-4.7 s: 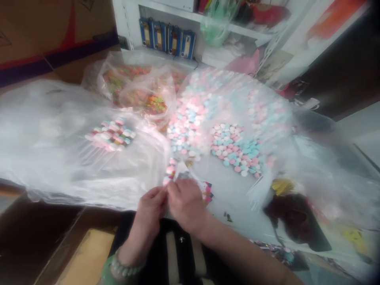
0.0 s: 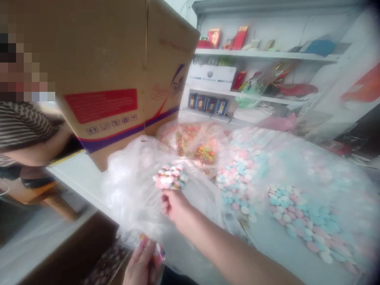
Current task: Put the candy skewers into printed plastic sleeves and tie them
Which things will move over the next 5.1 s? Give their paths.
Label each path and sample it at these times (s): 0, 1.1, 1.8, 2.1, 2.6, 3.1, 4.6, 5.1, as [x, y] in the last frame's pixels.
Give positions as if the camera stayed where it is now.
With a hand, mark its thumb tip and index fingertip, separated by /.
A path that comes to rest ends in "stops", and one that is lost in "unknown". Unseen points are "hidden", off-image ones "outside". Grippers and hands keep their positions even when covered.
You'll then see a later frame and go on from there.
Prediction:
printed plastic sleeve: [152, 248] [185, 236] [188, 236] [187, 236] [186, 240] [181, 235] [201, 232] [200, 234]
pink and white candy skewer: [168, 184] [217, 254] [230, 258] [226, 260] [220, 249] [227, 250] [221, 259] [227, 263]
left hand: [157, 238]/[153, 241] [185, 226]/[187, 227] [188, 230]/[189, 231] [188, 232]/[189, 233] [189, 237]/[192, 237] [187, 233]/[185, 235] [210, 238]/[213, 244] [208, 244]/[209, 250]
right hand: [162, 192]/[164, 193] outside outside outside outside outside outside outside

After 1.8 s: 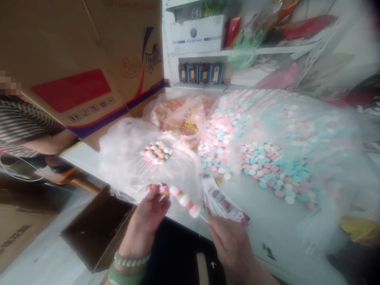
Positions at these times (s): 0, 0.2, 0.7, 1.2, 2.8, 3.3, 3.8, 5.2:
printed plastic sleeve: [158, 191] [157, 191] [157, 194] [155, 191] [167, 187] [168, 189] [173, 187] [175, 183]
left hand: [159, 187]/[159, 187] [160, 188]/[159, 189] [160, 192]/[161, 191] [160, 190]/[158, 191] [173, 190]/[179, 195] [173, 194]/[176, 199] [178, 191]/[180, 187] [181, 187]/[182, 189]
right hand: [216, 224]/[213, 237] [213, 223]/[210, 235] [211, 221]/[212, 233] [213, 221]/[214, 232] [207, 230]/[209, 239] [210, 230]/[209, 236] [204, 232]/[207, 239] [212, 222]/[210, 228]

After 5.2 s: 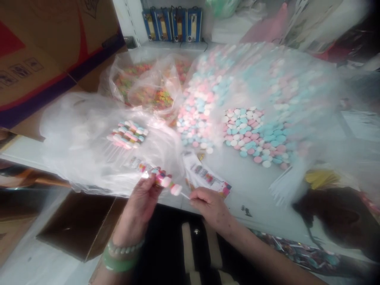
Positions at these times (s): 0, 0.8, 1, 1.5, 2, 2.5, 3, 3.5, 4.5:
printed plastic sleeve: [147, 170] [160, 165] [159, 168] [162, 167] [165, 169] [160, 173] [166, 169] [162, 174] [166, 169]
pink and white candy skewer: [165, 181] [168, 175] [167, 176] [170, 175] [170, 175] [168, 179] [169, 173] [165, 177] [169, 171]
left hand: [155, 173]/[157, 174] [167, 176]/[174, 172] [161, 167]/[167, 166] [166, 170]/[168, 168] [167, 168]/[168, 167] [164, 168]/[167, 167] [174, 171]/[179, 173] [160, 165]/[164, 165] [187, 180]/[187, 178]
right hand: [193, 201]/[191, 207] [187, 197]/[188, 203] [188, 198]/[189, 203] [192, 194]/[189, 200] [191, 194]/[189, 200] [190, 196]/[190, 198] [186, 193]/[186, 197] [186, 197]/[186, 203] [192, 191]/[182, 181]

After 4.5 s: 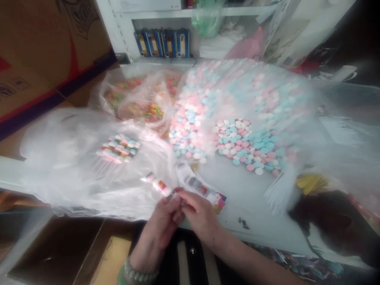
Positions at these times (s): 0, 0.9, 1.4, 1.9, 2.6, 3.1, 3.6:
printed plastic sleeve: [159, 184] [152, 186] [174, 181] [158, 180] [176, 176] [176, 177] [180, 265]
pink and white candy skewer: [161, 187] [153, 189] [173, 182] [158, 182] [176, 177] [176, 179] [179, 264]
gold twist tie: hidden hidden hidden [195, 164] [171, 191] [167, 191] hidden
left hand: [180, 195]/[181, 192] [166, 199]/[172, 193] [167, 199]/[164, 200] [155, 194]/[152, 204] [176, 190]/[172, 199] [171, 192]/[166, 204] unknown
right hand: [187, 206]/[175, 196] [168, 203]/[173, 206] [173, 180]/[175, 180] [197, 163]/[195, 165] [175, 189]/[168, 193] [172, 196]/[173, 189] [171, 233]/[176, 240]

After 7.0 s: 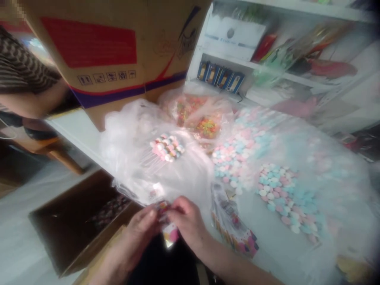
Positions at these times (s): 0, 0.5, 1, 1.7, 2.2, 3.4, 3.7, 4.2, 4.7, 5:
printed plastic sleeve: [163, 215] [142, 208] [154, 205] [175, 193] hidden [188, 198] [190, 200] [194, 202] [193, 198] [192, 196]
white, yellow and blue candy skewer: hidden [174, 148] [182, 164] [214, 190] [211, 193] [206, 196] [206, 197] [205, 197] [203, 197] [203, 204]
blue marshmallow: hidden hidden [179, 152] [195, 181] [192, 180] [195, 185] [196, 186] [195, 187] [195, 188] [195, 192]
left hand: [157, 208]/[165, 206] [147, 199]/[146, 204] [155, 199]/[156, 197] [176, 187]/[168, 183] [190, 180]/[191, 176] [196, 182]/[192, 179] [197, 185]/[193, 181] [200, 187]/[195, 182] unknown
right hand: [171, 212]/[174, 215] [158, 166]/[158, 166] [181, 188]/[181, 193] [228, 209]/[227, 219] [228, 208]/[227, 218] [223, 213]/[217, 217] [221, 212]/[215, 216] [216, 212]/[211, 218] [214, 210]/[210, 216] [210, 220]/[213, 230]

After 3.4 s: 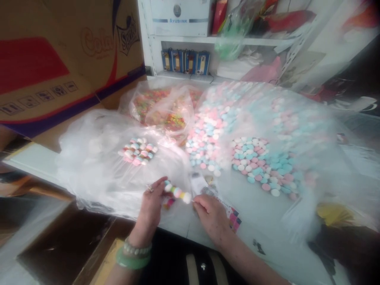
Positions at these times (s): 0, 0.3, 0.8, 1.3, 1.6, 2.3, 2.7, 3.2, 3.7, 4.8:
printed plastic sleeve: [162, 199] [164, 200] [170, 200] [166, 198] [163, 197] [165, 196] [173, 195] [178, 198] [176, 196] [150, 187]
white, yellow and blue candy skewer: [178, 192] [178, 192] [179, 193] [175, 193] [173, 201] [187, 185] [188, 181] [193, 177] [190, 176] [181, 197]
blue marshmallow: [166, 184] [167, 185] [167, 186] [167, 188] [165, 192] [181, 174] [183, 170] [189, 166] [185, 165] [171, 190]
left hand: [165, 182]/[166, 178] [166, 184]/[167, 180] [172, 184]/[170, 180] unknown
right hand: [197, 203]/[193, 209] [197, 202]/[192, 208] [194, 204]/[190, 210] [189, 203]/[187, 210] [186, 214]/[188, 223] [192, 206]/[196, 207] [187, 203]/[194, 203] [192, 201]/[199, 200] [191, 193]/[195, 196] [207, 208]/[195, 212]

